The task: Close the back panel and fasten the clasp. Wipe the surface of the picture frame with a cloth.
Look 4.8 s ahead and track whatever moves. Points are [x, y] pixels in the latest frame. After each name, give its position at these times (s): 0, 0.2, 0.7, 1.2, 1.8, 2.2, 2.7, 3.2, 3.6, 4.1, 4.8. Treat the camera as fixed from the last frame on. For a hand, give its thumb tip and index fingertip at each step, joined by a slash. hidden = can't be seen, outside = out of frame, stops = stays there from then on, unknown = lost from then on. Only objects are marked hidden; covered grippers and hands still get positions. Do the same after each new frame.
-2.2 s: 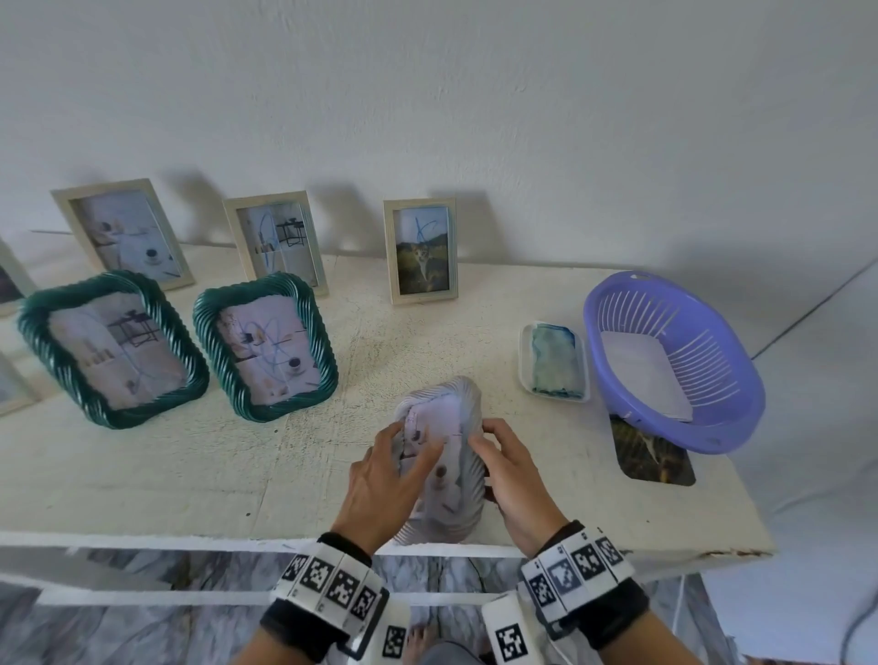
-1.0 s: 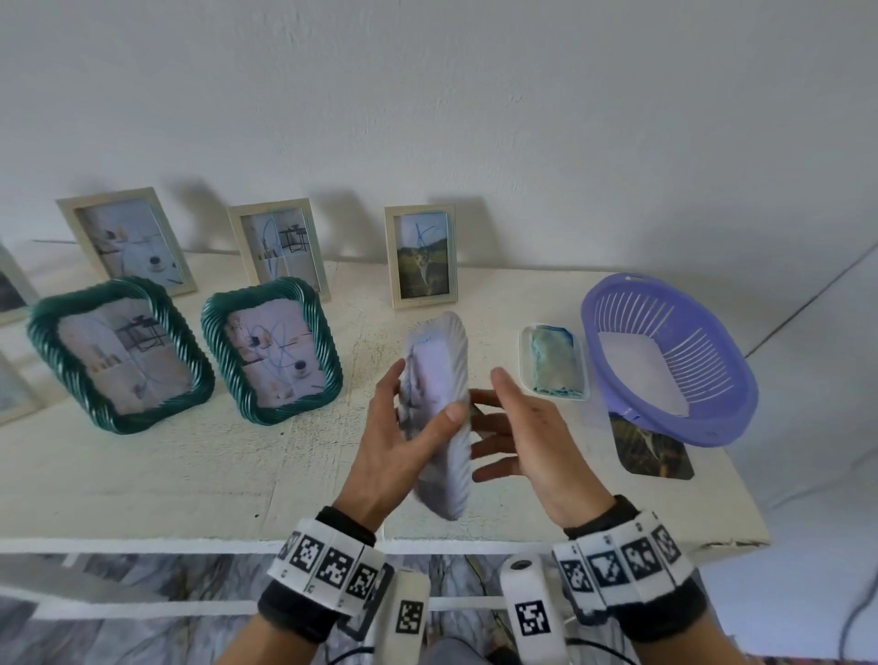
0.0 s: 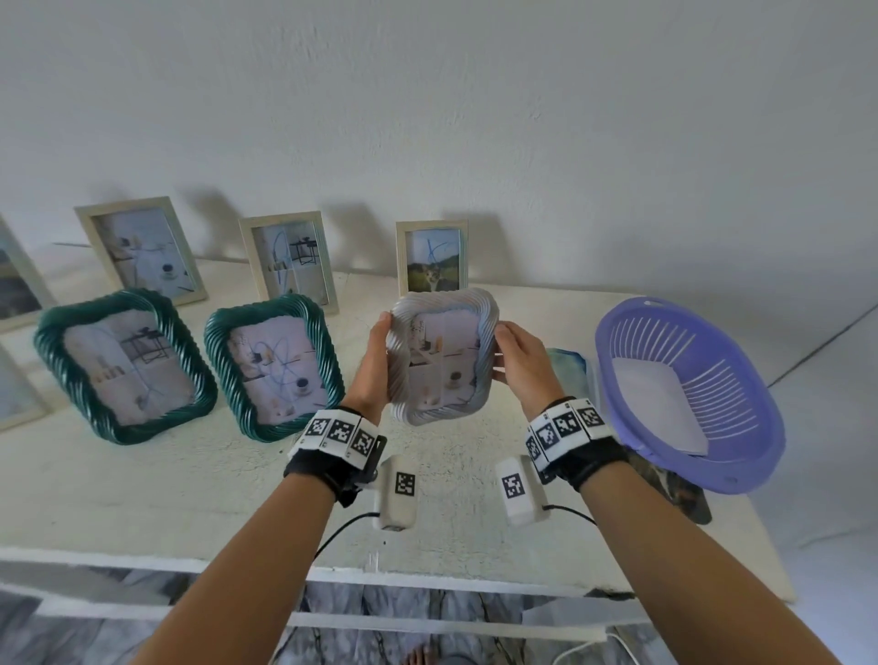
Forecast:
green rope-edged picture frame: [274, 367] [274, 367] [274, 367] [274, 367] [274, 367] [283, 402] [396, 489] [451, 474] [480, 481] [495, 525] [502, 530]
brown cardboard back panel: hidden hidden hidden hidden hidden hidden hidden hidden [481, 483] [495, 525] [502, 530]
interior collage photo: [277, 369] [277, 369] [277, 369] [277, 369] [277, 369] [283, 401] [395, 486] hidden hidden hidden hidden
left hand: [388, 311]/[433, 335] [391, 309]/[431, 326] [392, 323]/[426, 341] [380, 342]/[400, 352] [236, 384]/[203, 367] [221, 406]/[207, 383] [379, 484]/[341, 436] [482, 505]/[431, 406] [450, 472]/[424, 443] [470, 500]/[438, 478] [501, 512]/[444, 466]
right hand: [497, 325]/[482, 344] [488, 319]/[475, 334] [489, 331]/[477, 328] [504, 328]/[500, 309] [328, 366]/[340, 327] [337, 377]/[336, 381] [444, 461]/[438, 462] [497, 442]/[472, 435] [545, 452]/[528, 449] [550, 492]/[542, 489] [551, 499]/[536, 473]

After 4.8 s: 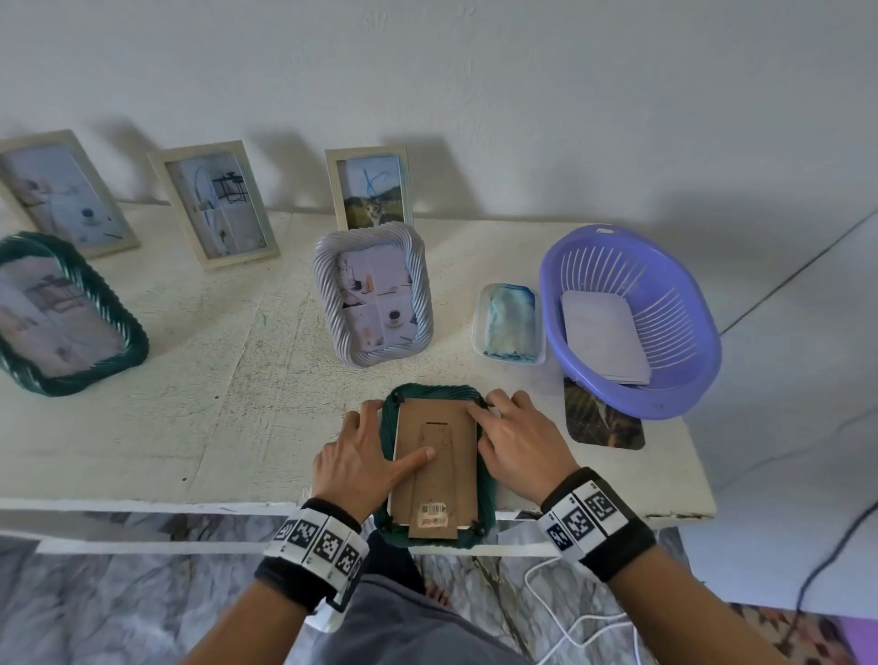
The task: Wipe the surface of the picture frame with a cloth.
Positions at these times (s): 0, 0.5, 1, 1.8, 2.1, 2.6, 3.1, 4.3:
green rope-edged picture frame: [435, 465] [438, 464] [438, 462] [439, 463] [439, 463] [437, 462] [437, 463] [409, 459]
brown cardboard back panel: [435, 465] [439, 464] [436, 461] [438, 463] [437, 464] [435, 465] [434, 463] [525, 436]
left hand: [433, 448]/[381, 407] [438, 446]/[406, 391] [428, 466]/[397, 399] [428, 476]/[400, 399] [428, 474]/[401, 399] [404, 509]/[396, 422] [395, 505]/[396, 434] [363, 502]/[364, 433]
right hand: [484, 434]/[474, 410] [458, 459]/[461, 428] [466, 455]/[461, 423] [514, 503]/[498, 513] [461, 505]/[457, 481] [453, 497]/[456, 495] [408, 512]/[443, 478] [571, 468]/[552, 419]

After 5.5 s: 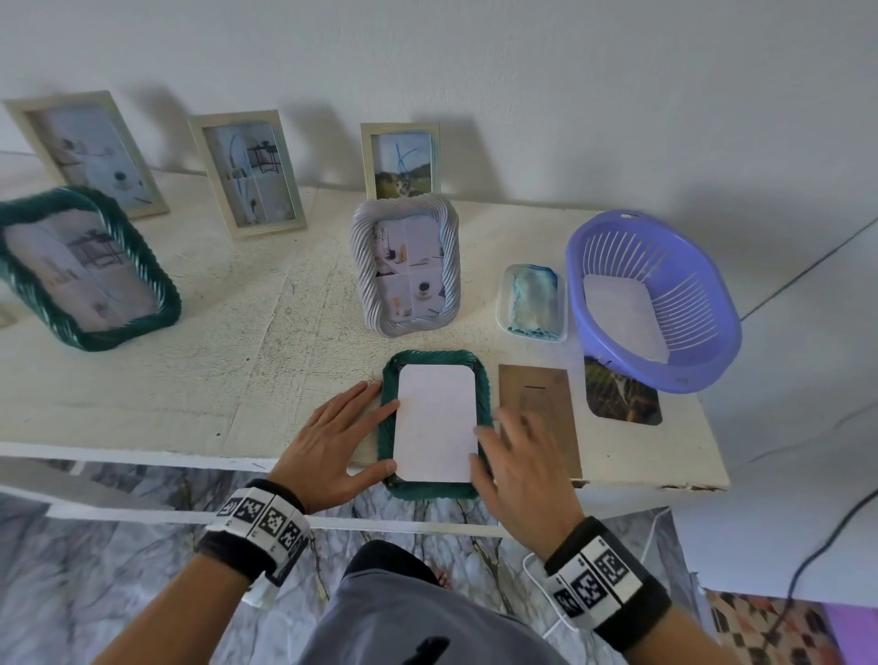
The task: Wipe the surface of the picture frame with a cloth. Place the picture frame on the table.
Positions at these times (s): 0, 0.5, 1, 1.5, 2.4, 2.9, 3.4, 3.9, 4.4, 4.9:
interior collage photo: [436, 422] [435, 422] [435, 422] [436, 417] [517, 396] [602, 428] [612, 432] [630, 387] [623, 391] [623, 391]
purple plastic basket: [653, 300] [653, 300] [653, 300] [653, 300] [653, 300] [653, 300] [653, 300] [668, 281] [659, 300] [658, 300]
left hand: [394, 461]/[394, 397] [382, 442]/[390, 393] [381, 444]/[394, 403] [390, 443]/[397, 397] [397, 449]/[391, 420] [399, 441]/[389, 413] [590, 362]/[600, 325] [629, 316]/[620, 295] [611, 355]/[597, 326] [615, 349]/[597, 323]
right hand: [476, 453]/[485, 445] [419, 478]/[446, 464] [425, 472]/[442, 462] [405, 478]/[439, 456] [551, 425]/[546, 394] [656, 468]/[635, 454] [651, 488]/[636, 459] [659, 434]/[644, 408] [659, 419]/[649, 404] [682, 245]/[678, 235]

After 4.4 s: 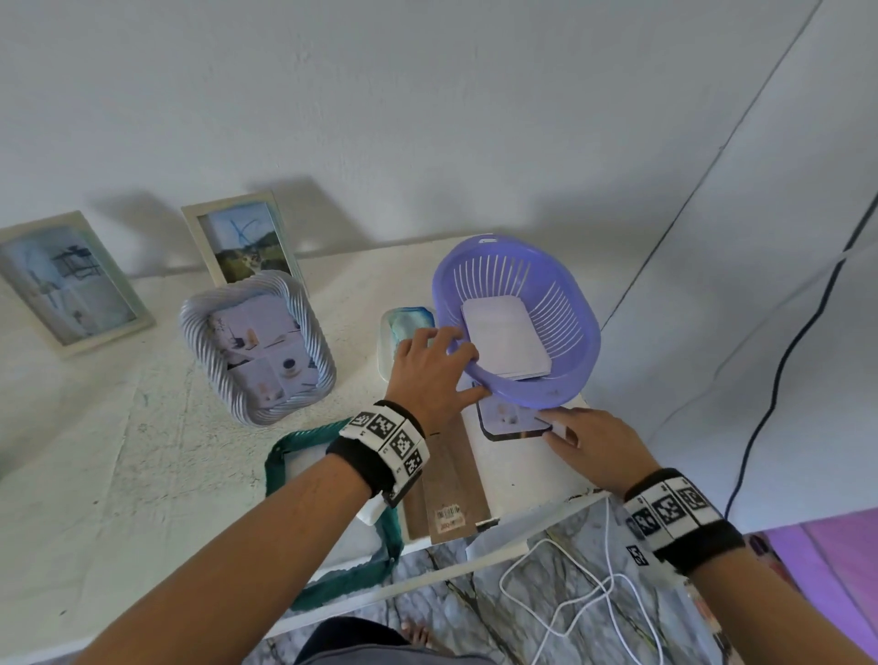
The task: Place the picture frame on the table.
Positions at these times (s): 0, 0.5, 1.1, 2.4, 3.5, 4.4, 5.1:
brown cardboard back panel: [443, 480] [443, 480] [443, 480] [443, 480] [443, 480] [419, 466] [324, 513]
landscape photo with white back: [505, 337] [505, 337] [503, 334] [319, 482] [329, 507] [332, 507] hidden
left hand: [486, 386]/[471, 359] [483, 383]/[470, 355] [481, 380]/[468, 360] [283, 487]/[276, 469] [293, 512]/[281, 490] [260, 535]/[270, 495] [261, 537]/[269, 495]
right hand: [548, 433]/[538, 419] [520, 267]/[518, 257] [492, 319]/[479, 277] [359, 456]/[353, 418] [359, 486]/[355, 458] [399, 477]/[438, 463] [295, 524]/[345, 479]

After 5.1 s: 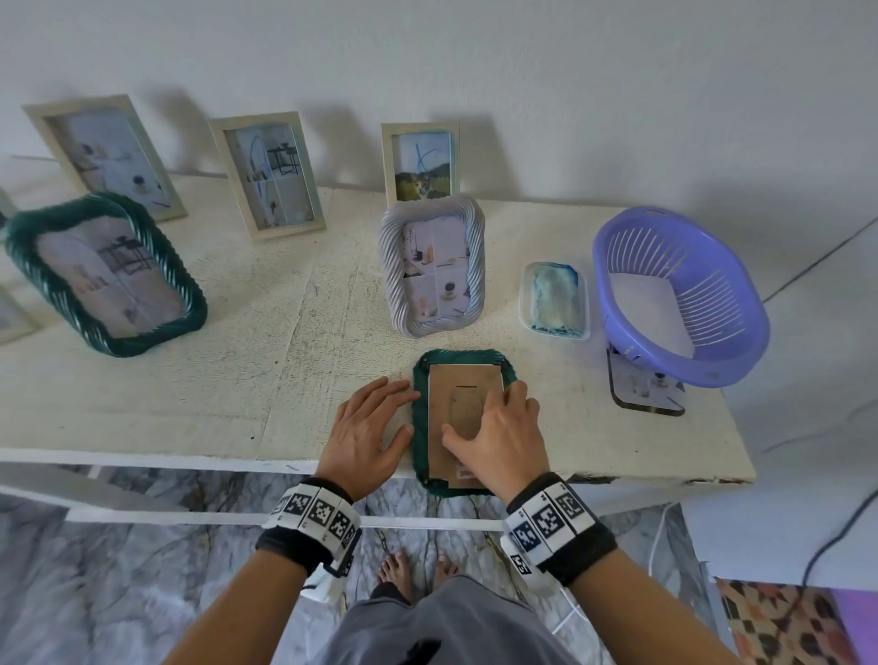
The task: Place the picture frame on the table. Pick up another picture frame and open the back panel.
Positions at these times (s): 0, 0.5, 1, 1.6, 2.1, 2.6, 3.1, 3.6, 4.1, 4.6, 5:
left hand: [409, 427]/[415, 396] [430, 431]/[444, 405] [458, 452]/[463, 426] [458, 455]/[464, 425] [459, 456]/[463, 424] [460, 458]/[464, 425] [459, 458]/[464, 424] [453, 452]/[464, 422] [418, 471]/[418, 451] [416, 481]/[424, 456] [415, 480]/[426, 459]
right hand: [442, 424]/[485, 401] [449, 419]/[487, 411] [514, 484]/[520, 476] [514, 479]/[518, 471] [513, 482]/[523, 472] [516, 482]/[513, 476] [516, 481]/[515, 486] [478, 503]/[481, 472] [472, 487]/[476, 461] stops

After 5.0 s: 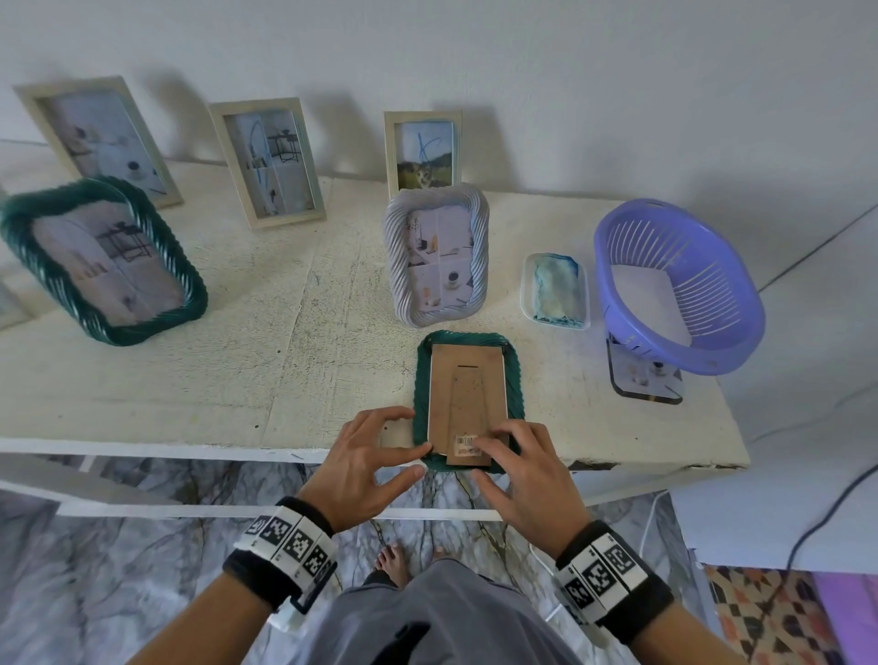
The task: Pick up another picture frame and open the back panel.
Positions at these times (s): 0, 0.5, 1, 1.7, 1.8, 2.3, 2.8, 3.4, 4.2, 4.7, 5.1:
green rope-edged picture frame: [469, 400] [469, 401] [471, 401] [470, 402] [469, 400] [469, 400] [461, 383] [487, 386] [475, 398] stops
brown cardboard back panel: [468, 402] [468, 403] [469, 402] [469, 402] [468, 402] [469, 402] [465, 384] hidden hidden hidden hidden
blue-stained white cloth: [556, 289] [556, 289] [556, 289] [556, 289] [556, 289] [556, 289] [556, 289] [556, 289] [552, 273] [549, 275] [475, 345]
left hand: [422, 466]/[432, 446] [462, 397]/[457, 368] [459, 405]/[455, 377] [436, 362]/[421, 341] [438, 363]/[424, 339] [449, 367]/[433, 345] [406, 290]/[438, 298] [443, 362]/[447, 345] [428, 392]/[433, 364] stops
right hand: [475, 472]/[478, 448] [507, 381]/[507, 356] [521, 371]/[503, 351] [489, 389]/[485, 363] [489, 389]/[485, 363] [489, 391]/[484, 364] [449, 360]/[467, 333] [518, 365]/[499, 358] [534, 287]/[551, 270] [552, 277]/[556, 262] [482, 362]/[471, 345]

